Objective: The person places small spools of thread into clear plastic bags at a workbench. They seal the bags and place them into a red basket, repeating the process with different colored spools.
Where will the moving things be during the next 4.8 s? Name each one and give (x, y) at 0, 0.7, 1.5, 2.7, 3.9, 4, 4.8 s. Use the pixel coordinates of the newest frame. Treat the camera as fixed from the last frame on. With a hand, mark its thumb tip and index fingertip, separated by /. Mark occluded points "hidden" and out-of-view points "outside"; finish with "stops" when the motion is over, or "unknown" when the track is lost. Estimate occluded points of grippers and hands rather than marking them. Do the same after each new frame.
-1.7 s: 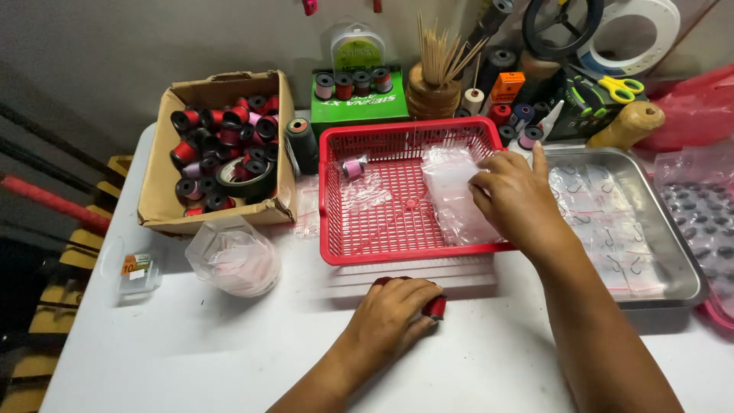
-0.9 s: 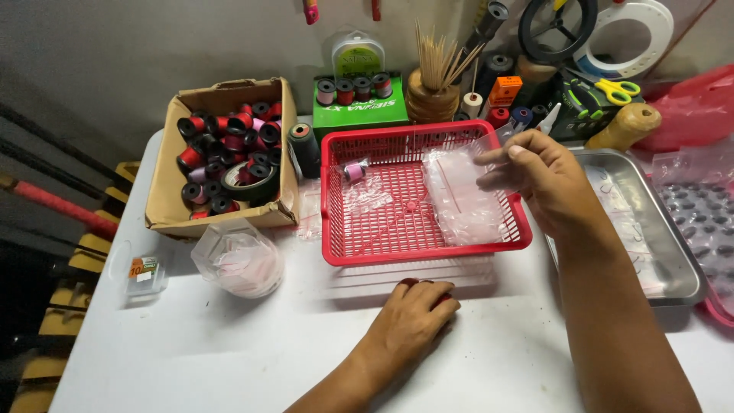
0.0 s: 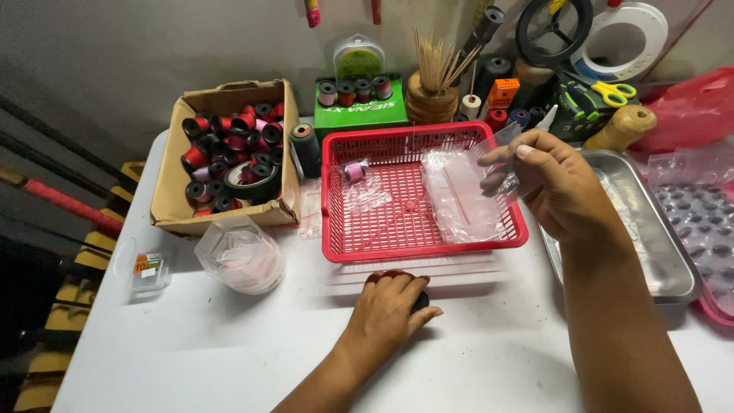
clear plastic zip bag: (500, 164) (460, 167) (420, 161) (416, 147) (447, 184) (471, 169) (530, 196)
left hand: (440, 313)/(423, 285) (418, 203)/(424, 198) (431, 190)/(421, 198) (443, 195)/(439, 190) (374, 180)/(391, 158) (350, 153)/(365, 157) (364, 186)/(361, 184)
right hand: (518, 150)/(513, 157) (492, 153)/(482, 147) (430, 179)/(428, 177) (438, 170)/(426, 157) (484, 200)/(464, 174) (517, 196)/(490, 163) (583, 222)/(555, 169)

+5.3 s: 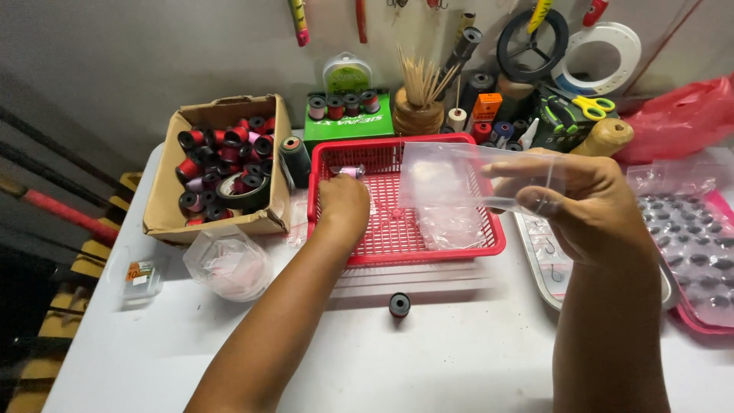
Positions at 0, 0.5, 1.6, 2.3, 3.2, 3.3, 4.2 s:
red thread spool with black ends: (399, 305) (399, 305) (399, 305) (409, 287) (416, 282) (416, 287) (397, 284)
clear plastic zip bag: (479, 178) (423, 200) (337, 228) (358, 255) (391, 285) stops
left hand: (352, 195)/(352, 194) (430, 229)/(416, 161) (351, 251)/(324, 200) (368, 273)/(352, 226) (405, 307)/(399, 256) stops
right hand: (524, 198)/(500, 171) (432, 208)/(414, 198) (407, 322)/(391, 286) (409, 298)/(400, 266) (431, 275)/(419, 269) (427, 275)/(416, 274) (413, 298)/(406, 266)

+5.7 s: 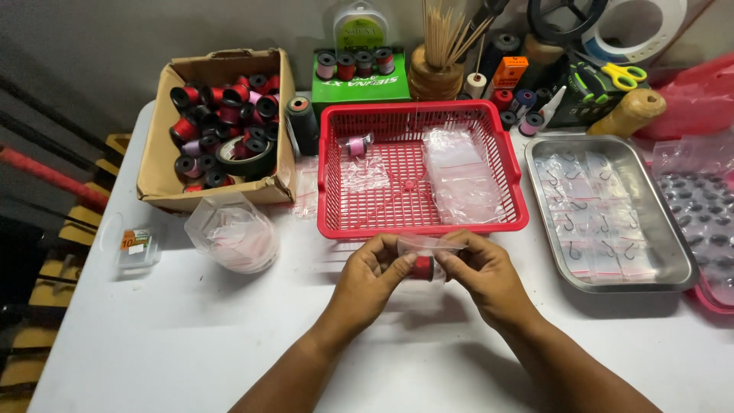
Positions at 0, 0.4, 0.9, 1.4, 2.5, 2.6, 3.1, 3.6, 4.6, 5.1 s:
left hand: (424, 257)/(422, 247) (417, 257)/(412, 258) (427, 262)/(422, 254) (417, 259)/(409, 255) (405, 252)/(407, 248) (403, 254)/(409, 246) (405, 249)/(410, 250) (406, 261)/(407, 241) (409, 266)/(407, 241) (400, 253)/(405, 247)
right hand: (436, 255)/(434, 254) (450, 242)/(441, 260) (436, 255)/(431, 252) (439, 253)/(429, 256) (440, 255)/(433, 243) (443, 253)/(433, 242) (448, 246)/(437, 248) (443, 253)/(434, 243) (452, 244)/(442, 241) (448, 244)/(435, 240)

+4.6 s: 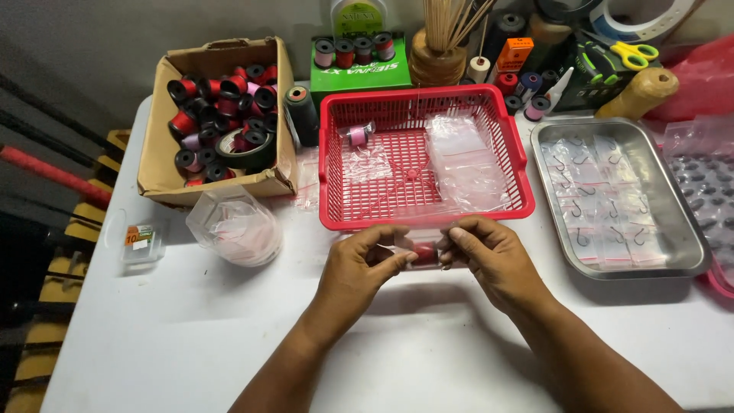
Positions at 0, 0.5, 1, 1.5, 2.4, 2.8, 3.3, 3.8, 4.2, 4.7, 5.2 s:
left hand: (412, 256)/(409, 231) (403, 244)/(408, 237) (403, 238)/(412, 240) (398, 234)/(410, 241) (407, 236)/(419, 241) (407, 258)/(410, 237) (409, 254)/(411, 239) (411, 263)/(411, 251) (412, 260)/(411, 253) (413, 261)/(411, 256) (409, 247)/(417, 242)
right hand: (456, 233)/(446, 231) (451, 233)/(438, 229) (444, 243)/(436, 238) (451, 238)/(437, 240) (449, 238)/(427, 236) (454, 235)/(431, 232) (458, 234)/(436, 228) (463, 230)/(440, 226) (463, 229)/(439, 226) (460, 231)/(437, 227) (448, 239)/(425, 239)

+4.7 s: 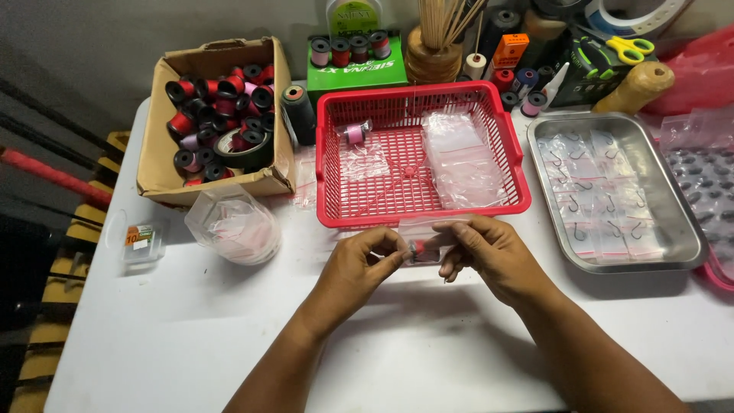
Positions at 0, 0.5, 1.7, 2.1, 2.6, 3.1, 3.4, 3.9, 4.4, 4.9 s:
left hand: (409, 257)/(408, 252) (405, 243)/(413, 238) (402, 236)/(415, 235) (407, 236)/(416, 240) (414, 237)/(423, 244) (402, 236)/(412, 245) (403, 233)/(414, 239) (399, 233)/(413, 236) (409, 237)/(423, 240) (412, 240)/(426, 243)
right hand: (456, 227)/(433, 223) (444, 235)/(421, 235) (443, 236)/(423, 231) (447, 232)/(430, 227) (443, 237)/(429, 233) (433, 240)/(419, 234) (441, 237)/(422, 232) (445, 238)/(427, 231) (435, 250)/(425, 220) (444, 243)/(445, 239)

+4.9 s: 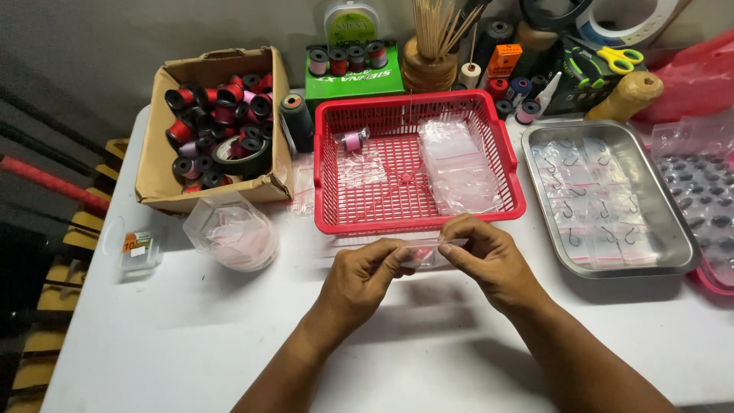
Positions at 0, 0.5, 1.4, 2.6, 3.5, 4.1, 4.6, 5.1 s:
left hand: (409, 246)/(423, 250) (405, 244)/(419, 246) (421, 267)/(433, 237) (405, 251)/(411, 249) (407, 246)/(409, 245) (406, 246)/(406, 240) (407, 246)/(410, 248) (412, 245)/(423, 256)
right hand: (441, 250)/(442, 245) (452, 244)/(458, 242) (436, 254)/(431, 233) (437, 247)/(430, 238) (440, 241)/(429, 235) (441, 242)/(431, 239) (439, 242)/(427, 236) (439, 252)/(430, 247)

